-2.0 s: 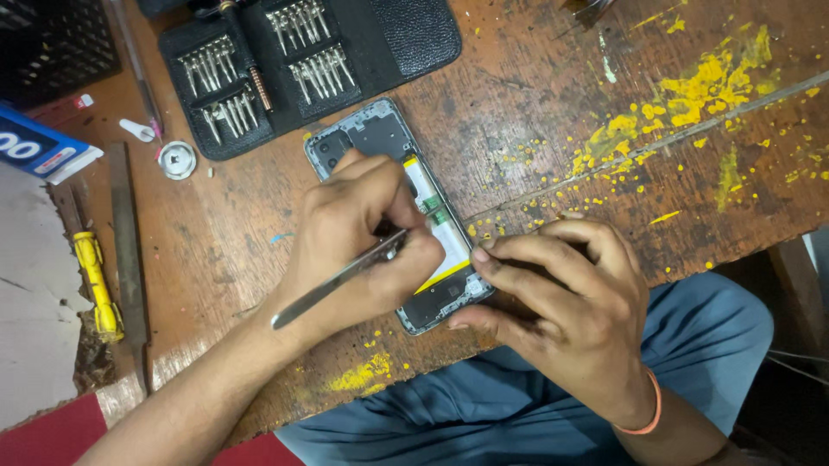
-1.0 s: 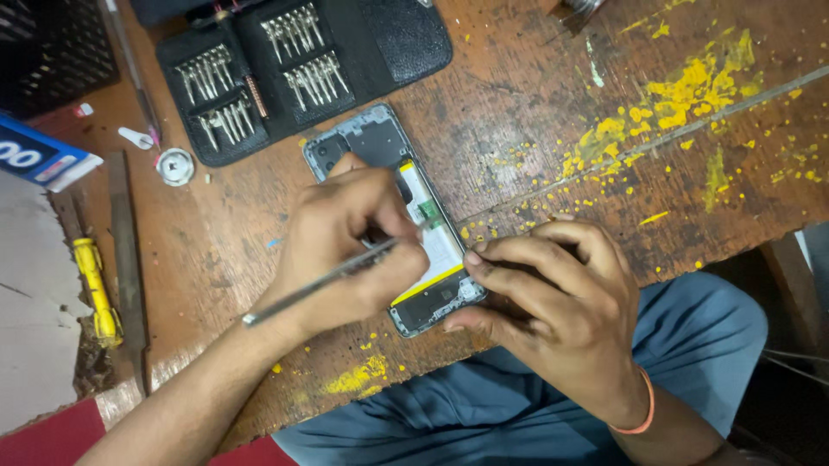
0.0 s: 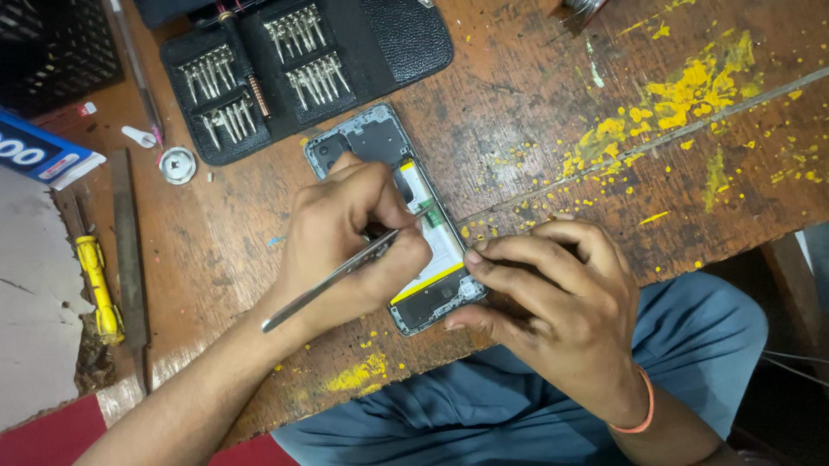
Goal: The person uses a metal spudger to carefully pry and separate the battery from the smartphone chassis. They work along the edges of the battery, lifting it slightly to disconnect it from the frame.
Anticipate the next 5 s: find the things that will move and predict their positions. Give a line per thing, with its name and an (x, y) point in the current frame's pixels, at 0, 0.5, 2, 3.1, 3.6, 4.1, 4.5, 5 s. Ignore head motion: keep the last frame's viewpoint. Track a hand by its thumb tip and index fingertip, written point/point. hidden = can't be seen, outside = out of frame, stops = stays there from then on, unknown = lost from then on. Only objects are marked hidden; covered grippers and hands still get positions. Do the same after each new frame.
metal tweezers: (346, 268) (356, 270) (359, 283) (357, 281) (356, 275) (353, 273) (353, 273) (352, 262)
left hand: (414, 235)/(397, 236) (413, 238)/(397, 236) (418, 250)/(400, 248) (421, 254)/(397, 249) (419, 246)/(398, 243) (419, 248)/(400, 246) (422, 250)/(400, 242) (413, 254)/(400, 246)
right hand: (449, 322)/(476, 262) (451, 323)/(475, 263) (452, 326)/(479, 265) (453, 325)/(477, 265) (453, 324)/(478, 264) (453, 324)/(478, 264) (475, 302)/(488, 243) (482, 222)/(487, 208)

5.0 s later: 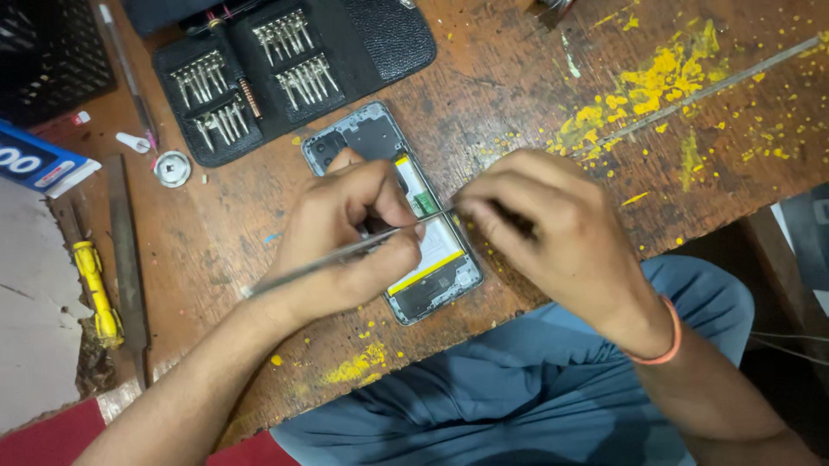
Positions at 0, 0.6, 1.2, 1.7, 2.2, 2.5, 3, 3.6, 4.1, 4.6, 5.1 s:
metal tweezers: (347, 251) (359, 269) (365, 277) (362, 273) (365, 276) (358, 277) (362, 282) (364, 279) (360, 271) (364, 274) (358, 265)
opened smartphone with exposed battery: (391, 212) (390, 214) (387, 212) (387, 212) (391, 201) (388, 196) (388, 193) stops
left hand: (407, 243)/(394, 236) (423, 247)/(400, 242) (424, 244)/(404, 245) (426, 236)/(406, 237) (427, 243)/(407, 241) (421, 244)/(403, 242) (421, 248)/(403, 247) (422, 239)/(404, 237) (421, 233)/(405, 234) (423, 240)/(405, 238) (420, 221)/(402, 224)
right hand: (473, 212)/(477, 198) (458, 308)/(478, 243) (462, 301)/(482, 253) (463, 301)/(484, 257) (457, 294)/(478, 240) (456, 288)/(467, 235) stops

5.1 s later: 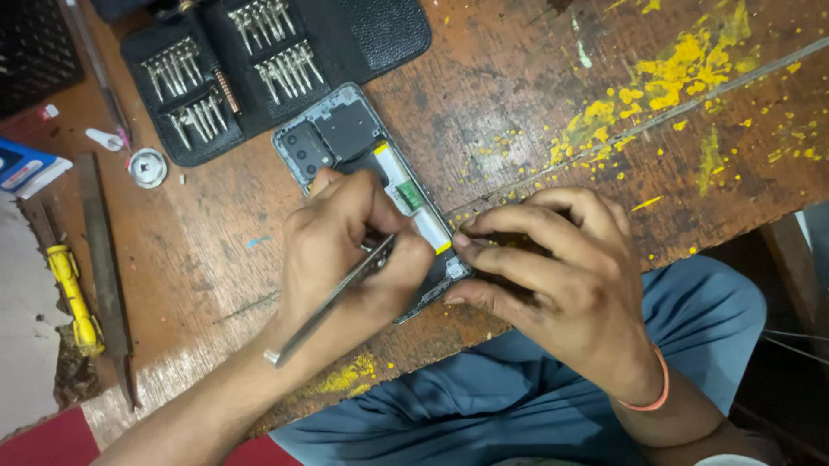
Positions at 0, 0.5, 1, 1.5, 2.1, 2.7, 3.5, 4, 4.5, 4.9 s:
metal tweezers: (345, 285) (353, 301) (347, 300) (344, 298) (349, 298) (344, 295) stops
left hand: (411, 235)/(391, 240) (415, 261)/(398, 264) (415, 256)/(398, 262) (411, 257)/(391, 260) (416, 259)/(393, 259) (412, 257)/(392, 257) (414, 256)/(391, 258) (414, 258)/(391, 257) (411, 253)/(389, 252) (411, 259)/(391, 258)

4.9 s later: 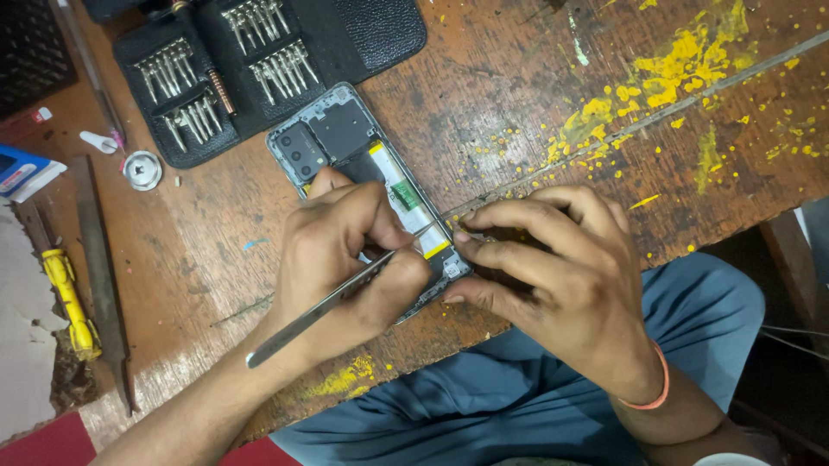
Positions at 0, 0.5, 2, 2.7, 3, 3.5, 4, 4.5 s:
metal tweezers: (339, 293) (342, 300) (348, 309) (350, 309) (350, 306) (349, 291) (320, 301) (330, 337)
left hand: (407, 257)/(387, 256) (412, 263)/(390, 260) (415, 265)/(394, 269) (417, 266)/(396, 268) (418, 263)/(397, 269) (414, 245)/(393, 251) (395, 254)/(380, 260) (414, 284)/(393, 296)
right hand: (451, 299)/(464, 243) (451, 298)/(465, 241) (451, 298)/(468, 234) (455, 294)/(468, 242) (456, 295)/(469, 243) (455, 298)/(471, 243) (459, 299)/(474, 218) (576, 187)/(583, 142)

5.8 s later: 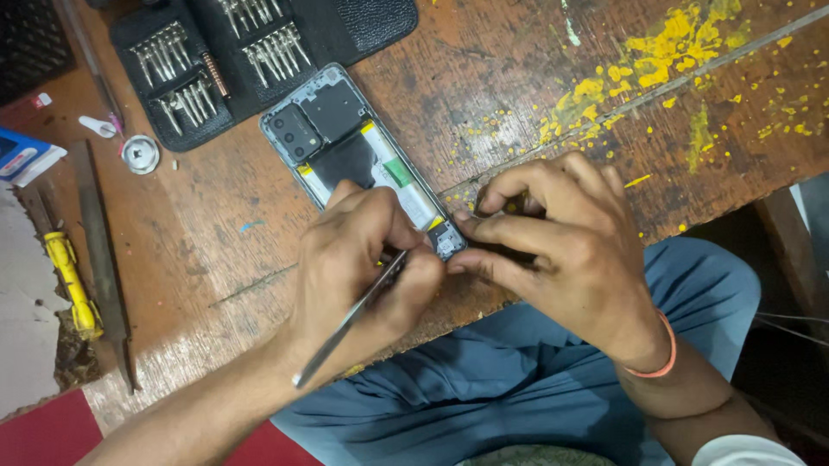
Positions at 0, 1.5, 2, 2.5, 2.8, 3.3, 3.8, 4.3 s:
left hand: (425, 251)/(403, 254) (432, 271)/(412, 275) (425, 251)/(403, 254) (424, 249)/(407, 253) (428, 262)/(405, 263) (425, 254)/(405, 260) (432, 263)/(412, 268) (424, 248)/(407, 254)

